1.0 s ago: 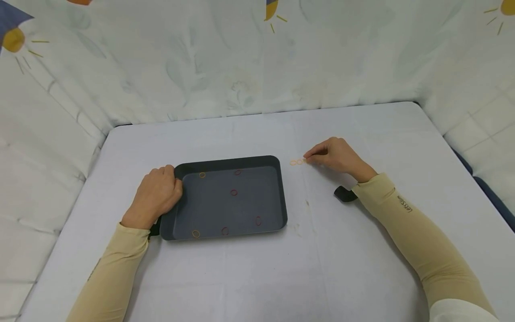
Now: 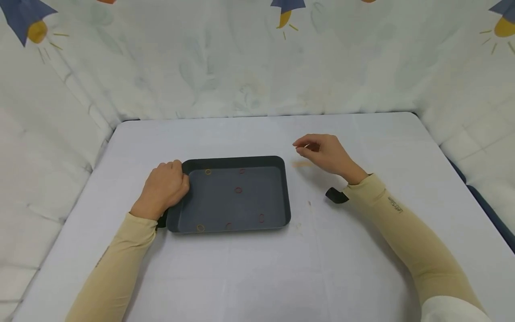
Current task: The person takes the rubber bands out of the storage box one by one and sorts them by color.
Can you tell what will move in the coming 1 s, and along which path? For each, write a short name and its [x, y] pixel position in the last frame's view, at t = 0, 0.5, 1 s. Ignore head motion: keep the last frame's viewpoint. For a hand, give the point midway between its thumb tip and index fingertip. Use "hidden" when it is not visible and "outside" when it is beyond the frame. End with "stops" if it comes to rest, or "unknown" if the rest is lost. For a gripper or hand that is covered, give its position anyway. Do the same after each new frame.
right hand: [290, 149] [266, 147] [236, 156]

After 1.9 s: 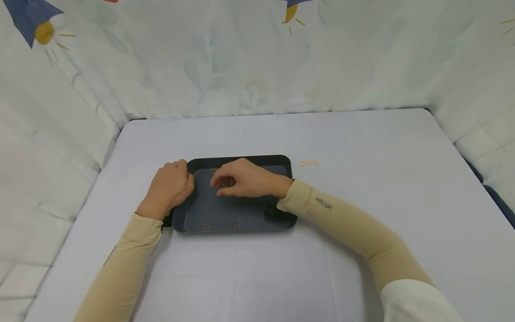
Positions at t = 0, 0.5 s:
right hand: [206, 193] [196, 212]

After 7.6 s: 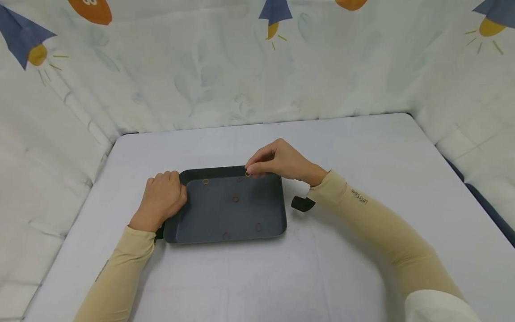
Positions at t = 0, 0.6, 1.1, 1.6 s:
yellow rubber band: [248, 174] [271, 162] [292, 159] [303, 160]
right hand: [239, 171] [263, 158] [285, 154] [296, 156]

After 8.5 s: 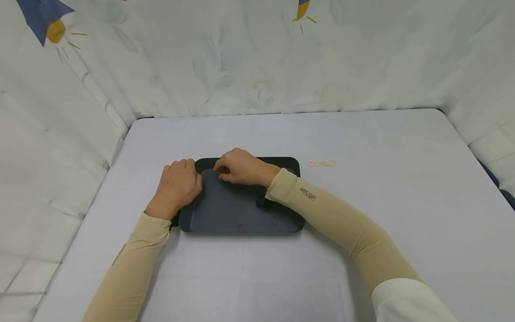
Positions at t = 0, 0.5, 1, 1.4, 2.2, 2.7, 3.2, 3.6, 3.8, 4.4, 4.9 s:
yellow rubber band: [220, 173] hidden hidden hidden [219, 176] [220, 179] [220, 181] stops
right hand: [207, 176] [207, 177] [209, 179] [210, 181] [211, 180] [211, 183] stops

